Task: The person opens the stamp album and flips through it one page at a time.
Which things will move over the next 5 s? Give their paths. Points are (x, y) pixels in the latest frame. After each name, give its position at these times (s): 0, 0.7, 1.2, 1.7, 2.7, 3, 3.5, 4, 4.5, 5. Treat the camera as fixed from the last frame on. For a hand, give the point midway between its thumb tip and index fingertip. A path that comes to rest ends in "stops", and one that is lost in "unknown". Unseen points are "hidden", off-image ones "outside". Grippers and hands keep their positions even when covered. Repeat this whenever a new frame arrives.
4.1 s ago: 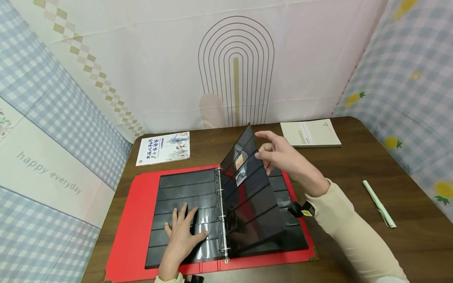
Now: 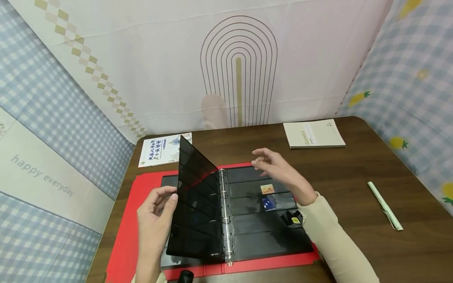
black album page with orange and pale stamps: (196, 204) (190, 209) (185, 213) (184, 215) (186, 218) stops
left hand: (178, 191) (160, 200) (150, 210) (149, 217) (156, 224) (158, 227) (164, 221) (200, 218) (206, 223) (207, 224)
right hand: (254, 158) (265, 167) (271, 174) (273, 178) (274, 180) (273, 182) (274, 184) (274, 183) (275, 180) (276, 179)

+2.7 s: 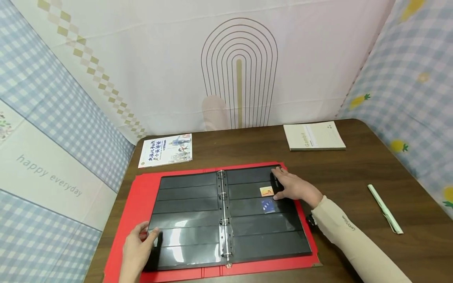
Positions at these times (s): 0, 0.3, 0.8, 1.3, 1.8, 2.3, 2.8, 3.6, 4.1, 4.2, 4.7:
left hand: (155, 224) (157, 228) (163, 222) (199, 219) (206, 224) stops
right hand: (273, 182) (273, 183) (273, 186) (273, 185) (274, 182) (275, 181) (281, 178) (291, 187) (292, 183) (291, 181) (286, 173)

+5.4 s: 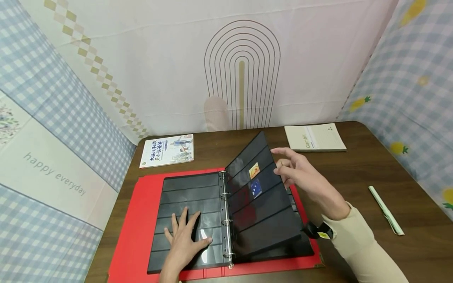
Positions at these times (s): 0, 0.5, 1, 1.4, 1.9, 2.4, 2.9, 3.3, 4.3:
black album page with yellow and dark blue stamps: (259, 200) (252, 197) (247, 195) (242, 194) (236, 195) (229, 202) (220, 202) (214, 203) (194, 207)
left hand: (208, 225) (208, 225) (208, 225) (208, 225) (208, 225) (206, 201) (217, 181) (214, 186) (169, 196)
right hand: (273, 159) (260, 156) (250, 154) (243, 154) (235, 153) (224, 157) (216, 158) (220, 158) (254, 171)

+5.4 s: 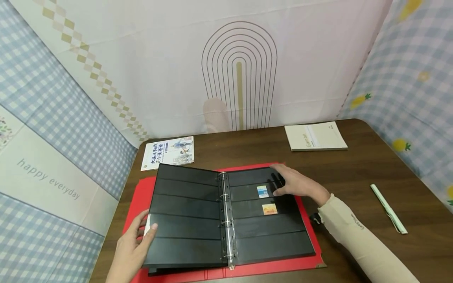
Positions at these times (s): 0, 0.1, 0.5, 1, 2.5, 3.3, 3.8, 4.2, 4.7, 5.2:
left hand: (156, 215) (155, 217) (156, 223) (159, 229) (205, 222) (206, 228) unknown
right hand: (273, 179) (275, 180) (278, 184) (278, 186) (278, 189) (282, 182) (288, 181) (290, 188) (292, 181) (288, 176)

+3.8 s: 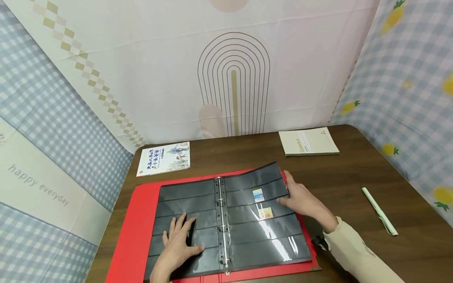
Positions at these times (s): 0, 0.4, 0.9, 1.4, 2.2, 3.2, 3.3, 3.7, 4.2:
black album page with light blue and orange stamps: (262, 218) (262, 216) (262, 212) (261, 210) (255, 204) (239, 202) (238, 202) (232, 204) (224, 211)
right hand: (282, 184) (284, 190) (285, 184) (282, 179) (271, 172) (242, 163) (239, 163) (227, 161) (216, 163)

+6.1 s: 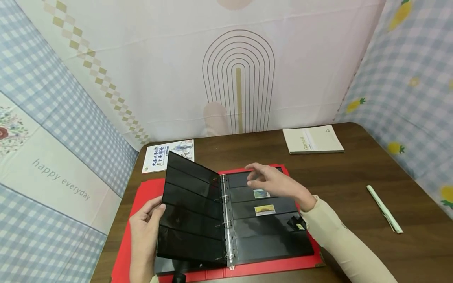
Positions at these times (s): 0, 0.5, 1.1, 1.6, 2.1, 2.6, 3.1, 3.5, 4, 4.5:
black album page with light blue and orange stamps: (192, 212) (189, 215) (185, 218) (186, 222) (191, 223) stops
black album page with green and yellow stamps: (264, 217) (264, 217) (264, 217) (264, 217) (264, 217) (273, 214) (275, 216) (274, 216) (274, 214) (276, 213)
left hand: (167, 199) (160, 206) (155, 214) (154, 221) (163, 232) (171, 221) (198, 225) stops
right hand: (247, 176) (260, 179) (270, 181) (272, 183) (273, 186) (273, 185) (273, 186) (274, 183) (278, 180) (288, 182)

